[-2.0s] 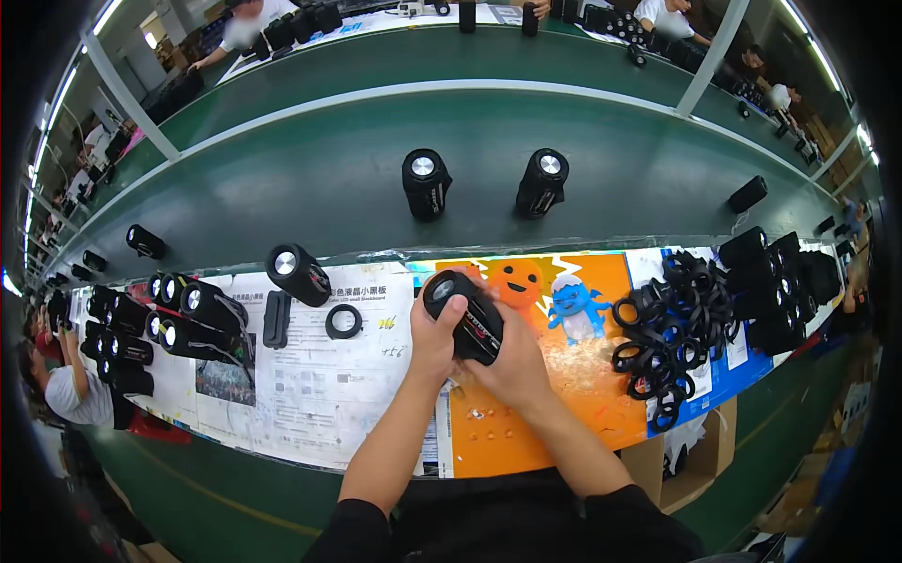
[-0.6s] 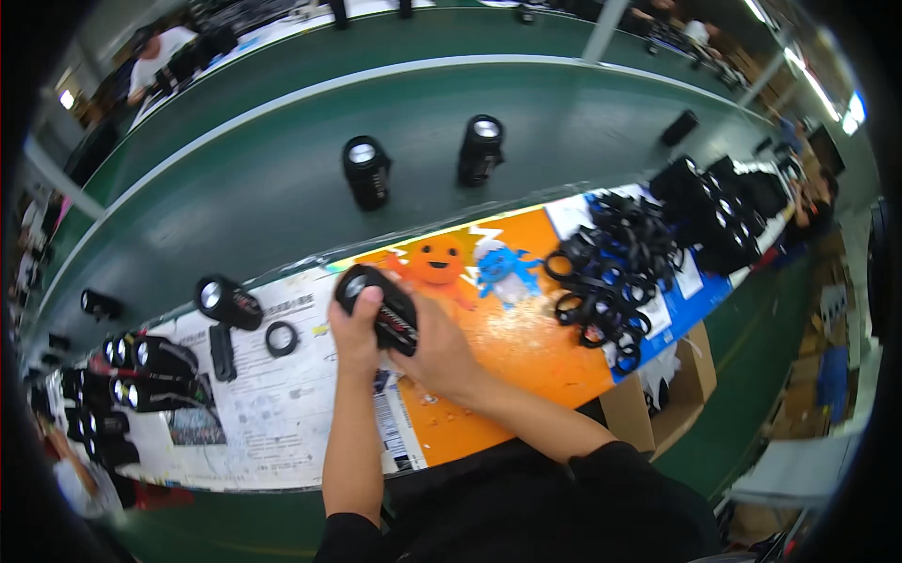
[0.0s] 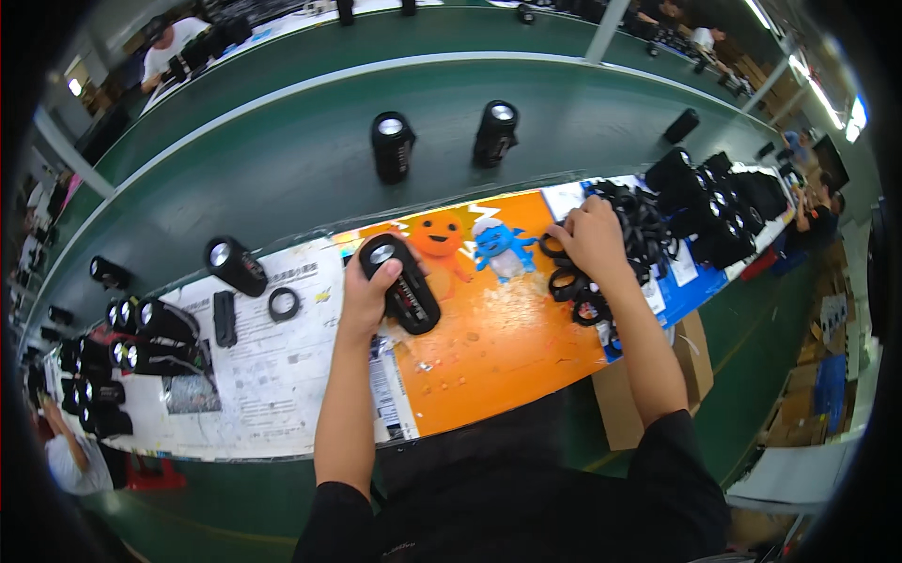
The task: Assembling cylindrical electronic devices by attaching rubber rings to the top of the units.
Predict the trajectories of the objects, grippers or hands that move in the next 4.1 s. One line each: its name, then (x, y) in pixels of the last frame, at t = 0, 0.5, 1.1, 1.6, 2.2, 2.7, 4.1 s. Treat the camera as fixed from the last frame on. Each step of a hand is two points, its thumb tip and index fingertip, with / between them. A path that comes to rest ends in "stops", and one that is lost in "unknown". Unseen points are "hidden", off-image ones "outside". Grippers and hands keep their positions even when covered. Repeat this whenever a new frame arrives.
black cylindrical speaker: (400, 283) (396, 284) (404, 288) (418, 286) (435, 290) (429, 292) (416, 312)
black rubber ring: (554, 245) (554, 245) (554, 245) (553, 246) (457, 243) (440, 257) (429, 284)
left hand: (398, 258)/(402, 240) (382, 254)/(401, 241) (401, 275)/(403, 249) (434, 276)/(424, 244) (460, 286)/(444, 247) (469, 287)/(448, 246) (437, 292)/(450, 265)
right hand: (555, 226)/(571, 228) (401, 333)/(428, 257) (473, 262)/(477, 246) (561, 227)/(577, 226) (487, 255)/(476, 238) (465, 265)/(468, 255) (445, 320)/(453, 295)

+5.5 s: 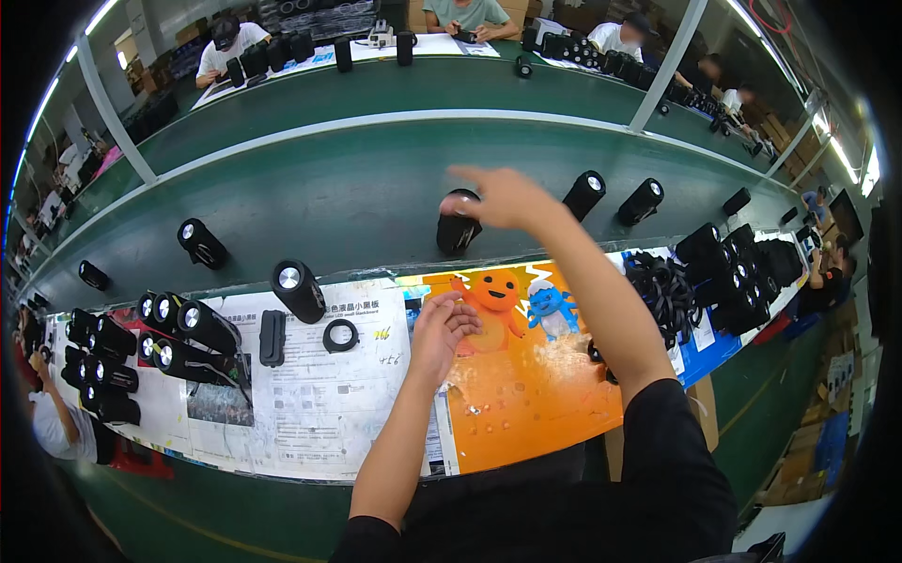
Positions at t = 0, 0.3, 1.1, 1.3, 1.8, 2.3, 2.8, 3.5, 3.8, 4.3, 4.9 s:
black cylindrical speaker: (582, 196) (589, 203) (477, 318) (469, 323) (463, 331) (459, 332) (460, 331) (485, 340) (477, 345) (491, 340) (488, 348)
black rubber ring: hidden (598, 309) (598, 309) (598, 309) (598, 309) (598, 309) (598, 309) (592, 309) (535, 314) stops
left hand: (446, 301)/(456, 293) (466, 302)/(473, 294) (438, 308)/(453, 281) (457, 313)/(453, 285) (462, 319)/(455, 295) (463, 325)/(455, 294) (462, 321)/(455, 293) (473, 328)/(459, 289) (446, 307)/(465, 290) (477, 327)/(472, 294) (475, 355)/(477, 303)
right hand: (452, 202)/(457, 168) (588, 212)/(592, 179) (445, 369)/(466, 312) (450, 363)/(472, 314) (448, 373)/(470, 319) (449, 371)/(471, 321) (449, 370)/(470, 321) (579, 309)/(593, 308) (523, 313)/(542, 317) (472, 375)/(493, 312) (478, 381)/(472, 344)

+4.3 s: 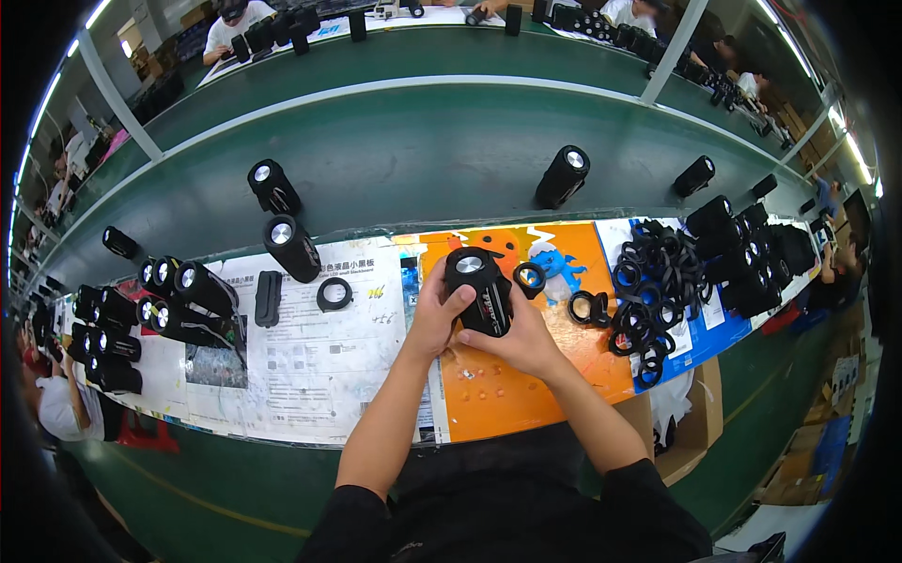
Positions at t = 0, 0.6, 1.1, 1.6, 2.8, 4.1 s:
black cylindrical speaker: (478, 291) (473, 301) (468, 274) (454, 289) (460, 298) (471, 315)
left hand: (471, 286)/(468, 254) (468, 314)/(473, 262) (482, 307)/(478, 266) (467, 305)/(459, 254) (432, 281)/(453, 249) (455, 310)/(479, 269)
right hand: (466, 337)/(490, 273) (471, 343)/(468, 305) (463, 327)/(474, 272) (459, 337)/(467, 280) (462, 339)/(489, 292) (467, 359)/(497, 309)

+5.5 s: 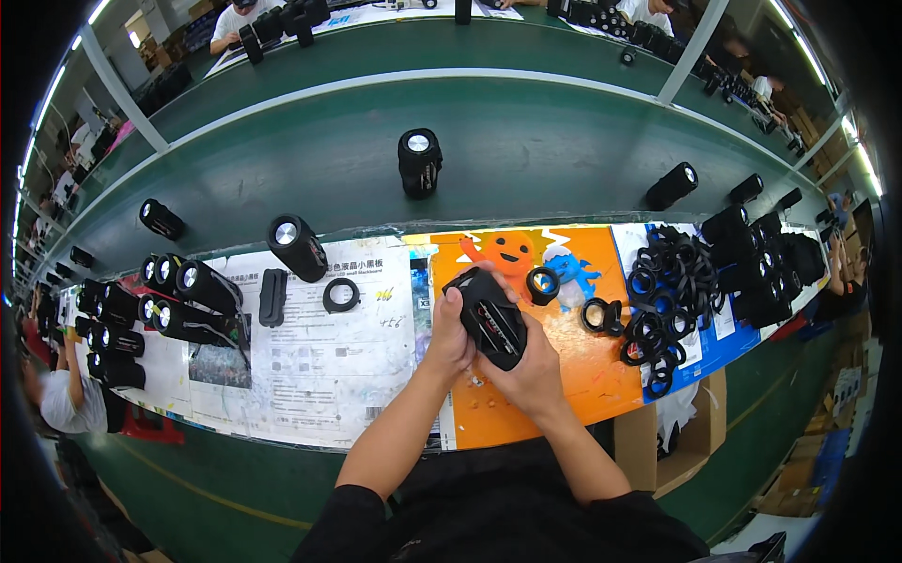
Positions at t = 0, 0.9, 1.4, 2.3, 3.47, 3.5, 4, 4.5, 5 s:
black cylindrical speaker: (488, 318) (493, 320) (491, 320) (500, 321) (498, 320) (498, 321) (494, 349) (475, 335) (441, 214)
black rubber ring: (543, 284) (543, 284) (543, 284) (518, 274) (507, 291) (507, 292) (499, 345) (465, 320) (469, 197)
left hand: (450, 290)/(492, 267) (484, 315)/(504, 278) (496, 318)/(495, 278) (494, 305)/(510, 278) (495, 308)/(513, 275) (495, 307)/(512, 274) (504, 360)/(508, 321) (446, 320)/(483, 304) (405, 266)/(429, 252)
right hand: (482, 355)/(515, 312) (480, 359)/(515, 318) (475, 359)/(510, 318) (539, 289)/(532, 275) (525, 317)/(527, 303) (524, 316)/(526, 303) (528, 349)/(533, 323) (557, 264)/(569, 293) (454, 205)/(471, 174)

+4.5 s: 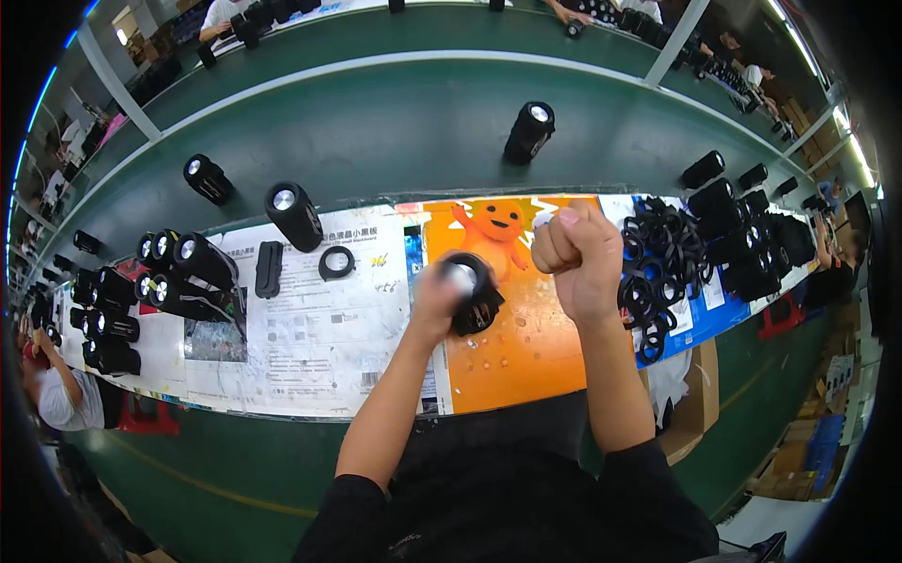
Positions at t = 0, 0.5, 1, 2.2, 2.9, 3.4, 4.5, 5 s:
black cylindrical speaker: (471, 293) (439, 179) (564, 133) stops
black cylindrical speaker: (530, 132) (530, 132) (530, 132) (471, 210) (458, 214) (455, 215) (464, 213) (526, 240)
black rubber ring: (461, 277) (461, 158) (573, 116) stops
left hand: (443, 278)/(477, 267) (401, 233)/(423, 220) (426, 243)/(433, 235) (460, 231)/(443, 205) (442, 248)/(454, 216) (451, 248)/(457, 221) (457, 250)/(454, 220) (488, 276)/(481, 228)
right hand: (549, 219)/(561, 248) (449, 170)/(465, 142) (535, 105)/(577, 87) (452, 286)/(463, 236) (444, 299)/(460, 244) (445, 302)/(462, 233) (441, 300)/(465, 235) (576, 263)/(584, 252)

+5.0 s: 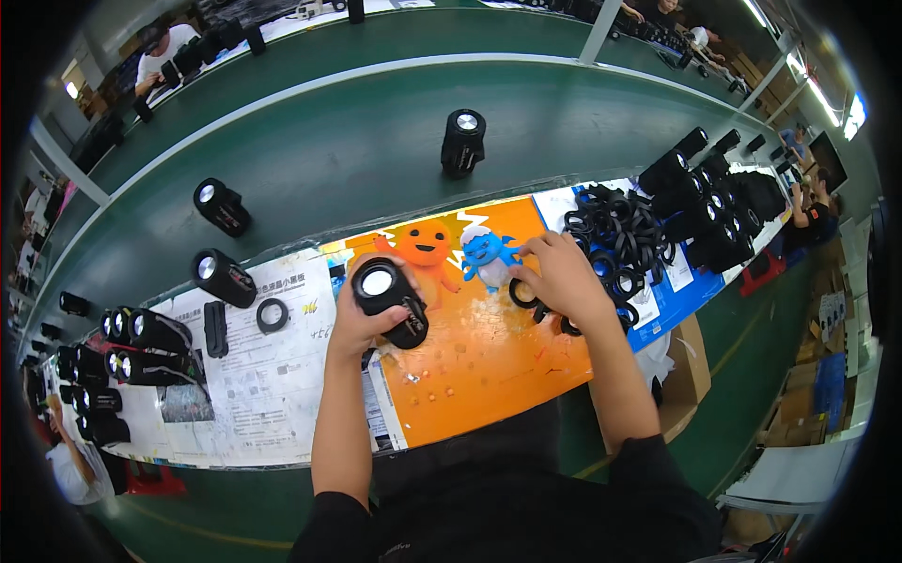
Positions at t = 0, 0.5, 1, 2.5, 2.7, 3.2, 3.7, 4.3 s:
black cylindrical speaker: (390, 301) (393, 305) (409, 297) (420, 301) (418, 301) (421, 303) (420, 310) (407, 336)
black rubber ring: (524, 291) (476, 263) (473, 270) (426, 273) (421, 273) (420, 272) (424, 286) (403, 335)
left hand: (408, 314)/(397, 263) (411, 319)/(394, 251) (401, 292)/(416, 253) (435, 291)/(432, 256) (433, 291)/(432, 257) (436, 295)/(434, 258) (422, 309)/(426, 265) (426, 348)/(423, 301)
right hand: (513, 274)/(521, 260) (481, 259)/(485, 239) (485, 279)/(482, 271) (455, 290)/(446, 273) (450, 290)/(444, 274) (454, 298)/(427, 273) (450, 311)/(420, 297) (357, 302)/(410, 302)

